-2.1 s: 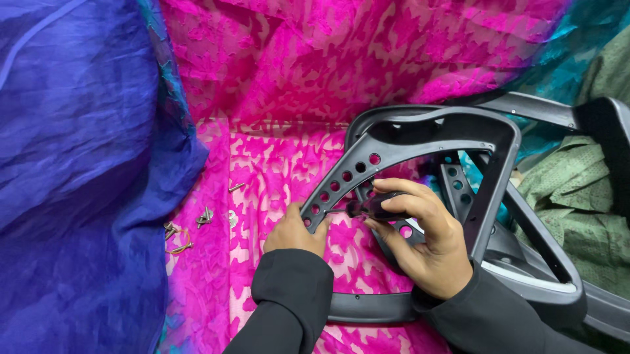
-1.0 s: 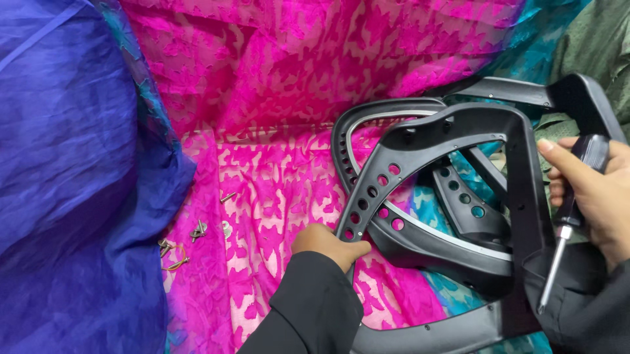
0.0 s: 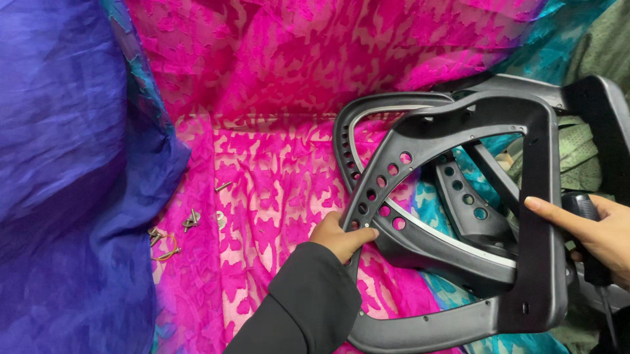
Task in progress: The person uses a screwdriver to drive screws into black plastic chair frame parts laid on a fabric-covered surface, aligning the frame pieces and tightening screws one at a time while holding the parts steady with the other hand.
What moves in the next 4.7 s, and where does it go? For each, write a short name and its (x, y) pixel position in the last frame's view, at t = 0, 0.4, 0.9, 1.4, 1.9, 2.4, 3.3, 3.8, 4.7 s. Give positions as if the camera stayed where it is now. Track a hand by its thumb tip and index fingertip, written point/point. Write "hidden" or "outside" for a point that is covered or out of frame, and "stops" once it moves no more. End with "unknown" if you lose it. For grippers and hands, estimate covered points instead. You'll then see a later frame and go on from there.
black-handled screwdriver: (594, 254) (595, 208) (545, 288) (546, 279) (560, 277) (583, 276) (518, 292) (498, 284) (571, 227)
black plastic armrest frame: (458, 216) (463, 217) (478, 223) (485, 214) (501, 216) (503, 198) (453, 238) (433, 234) (439, 238)
black armrest frame with silver trim: (428, 192) (428, 192) (428, 192) (428, 192) (428, 192) (401, 189) (300, 217) (298, 224) (299, 228)
left hand: (376, 233)/(356, 227) (368, 237)/(362, 225) (338, 201)/(368, 218) (364, 208)/(369, 220) (382, 218)/(390, 230) (335, 160)/(342, 169) (239, 231)/(242, 232) (259, 221)/(231, 200) (357, 234)/(350, 236)
right hand: (534, 212)/(545, 229) (547, 212)/(555, 211) (569, 204)/(555, 183) (596, 207)/(548, 189) (613, 206)/(562, 188) outside/(572, 168) (541, 216)/(501, 209) (514, 202)/(482, 200) (544, 191)/(544, 199)

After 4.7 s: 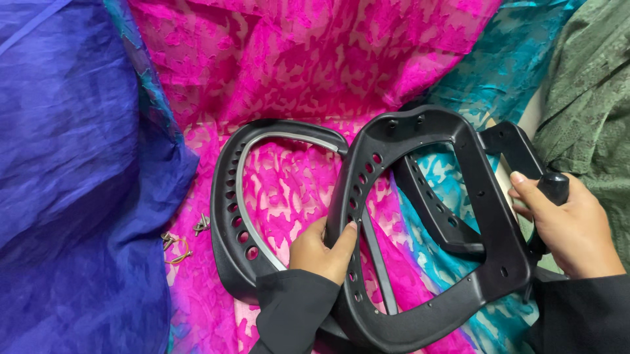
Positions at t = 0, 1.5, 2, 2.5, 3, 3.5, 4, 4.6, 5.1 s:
black-handled screwdriver: (546, 211) (523, 159) (509, 167) (503, 179) (472, 191) (468, 188) (464, 182) (445, 168) (446, 155)
black plastic armrest frame: (428, 226) (416, 220) (418, 219) (419, 221) (417, 224) (419, 219) (413, 219) (409, 220) (407, 219)
left hand: (352, 226)/(345, 230) (342, 205)/(341, 209) (343, 205)/(341, 209) (345, 205)/(341, 210) (345, 201)/(348, 202) (352, 206)/(356, 217) (345, 210)/(355, 217) (345, 202)/(351, 213) (341, 207)/(345, 213)
right hand: (521, 179)/(522, 187) (500, 163)/(531, 112) (495, 176)/(520, 120) (512, 181)/(538, 131) (501, 191)/(515, 151) (502, 187)/(517, 150) (497, 182)/(508, 150) (462, 168)/(473, 133) (458, 155)/(467, 120)

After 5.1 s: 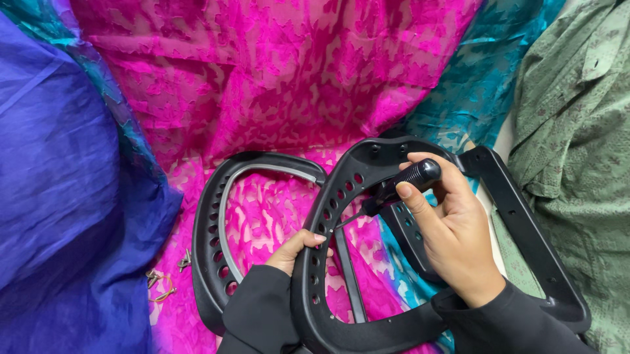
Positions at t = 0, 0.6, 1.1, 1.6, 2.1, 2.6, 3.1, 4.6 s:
black-handled screwdriver: (394, 191) (349, 219) (356, 219) (353, 218) (353, 219) (345, 218) stops
right hand: (403, 191)/(411, 158) (330, 228)/(333, 218) (340, 231)/(344, 230) (335, 225)/(337, 228) (334, 230)/(336, 233) (334, 234)/(342, 230) (334, 237)/(342, 232) (331, 239)/(331, 224)

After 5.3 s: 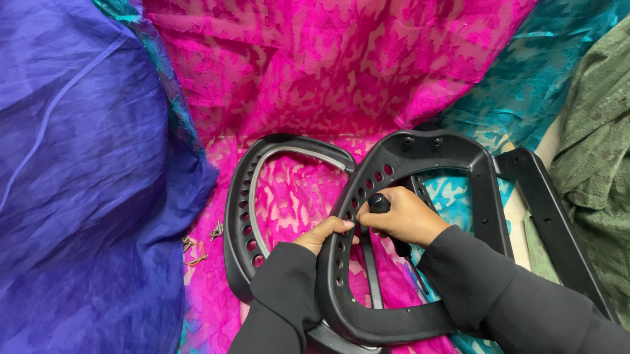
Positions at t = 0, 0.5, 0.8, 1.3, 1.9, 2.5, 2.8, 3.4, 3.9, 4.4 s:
black-handled screwdriver: (377, 205) (369, 208) (368, 211) (368, 213) (369, 215) (374, 212) (372, 212) (409, 219) (409, 240) (443, 239)
left hand: (348, 223)/(353, 229) (349, 224)/(356, 232) (349, 225)/(354, 234) (348, 225)/(353, 230) (349, 225)/(353, 230) (347, 225)/(351, 232) (350, 226)/(352, 234) (368, 226)/(371, 213) (341, 236)/(337, 228) (287, 250)/(285, 242)
right hand: (361, 220)/(365, 224) (358, 228)/(366, 221) (360, 227)/(362, 219) (358, 230)/(361, 222) (359, 229)/(359, 214) (363, 226)/(365, 220) (362, 226)/(368, 219) (383, 223)/(380, 229) (377, 243)/(372, 246) (418, 202)/(419, 212)

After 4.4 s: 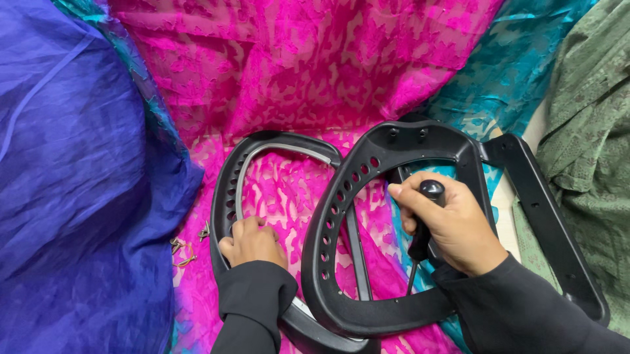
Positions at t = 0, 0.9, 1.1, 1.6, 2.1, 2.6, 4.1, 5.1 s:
black-handled screwdriver: (424, 228) (464, 237) (465, 219) (448, 196) (454, 193) (474, 186) (473, 177) (471, 181)
black plastic armrest frame: (398, 226) (398, 226) (398, 226) (398, 226) (430, 245) (429, 242) (430, 236) (425, 236)
left hand: (275, 246)/(273, 237) (275, 242)/(272, 238) (280, 235)/(277, 233) (331, 196)/(327, 189) (367, 219)/(349, 198) (370, 224)/(346, 195) (371, 221)/(374, 190) (375, 222)/(377, 192)
right hand: (399, 192)/(401, 201) (491, 179)/(487, 179) (494, 193)/(498, 167) (485, 173)/(511, 134) (486, 173)/(503, 153) (483, 182)/(531, 156) (476, 176)/(522, 153) (479, 176)/(525, 159)

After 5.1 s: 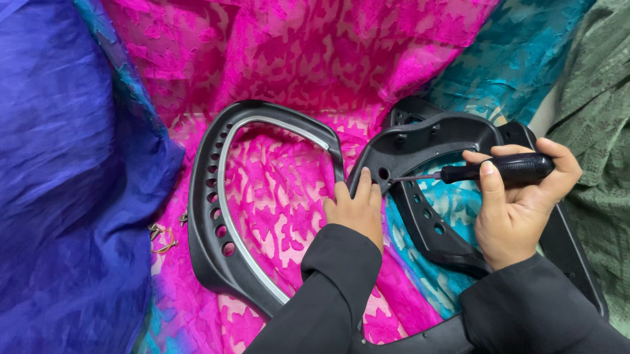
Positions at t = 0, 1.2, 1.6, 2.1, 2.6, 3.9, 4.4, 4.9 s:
black-handled screwdriver: (477, 172) (477, 177) (478, 178) (479, 174) (459, 143) (455, 144) (450, 139) (449, 149)
left hand: (369, 216)/(372, 183) (383, 200)/(388, 174) (378, 194)/(384, 171) (377, 195)/(381, 170) (376, 196)/(379, 172) (374, 197)/(379, 172) (375, 197)/(377, 173) (377, 195)/(384, 172)
right hand: (487, 166)/(539, 148) (480, 175)/(526, 158) (488, 174)/(538, 161) (483, 172)/(532, 153) (464, 135)/(486, 97) (454, 138)/(474, 93) (474, 140)/(485, 83) (471, 148)/(478, 106)

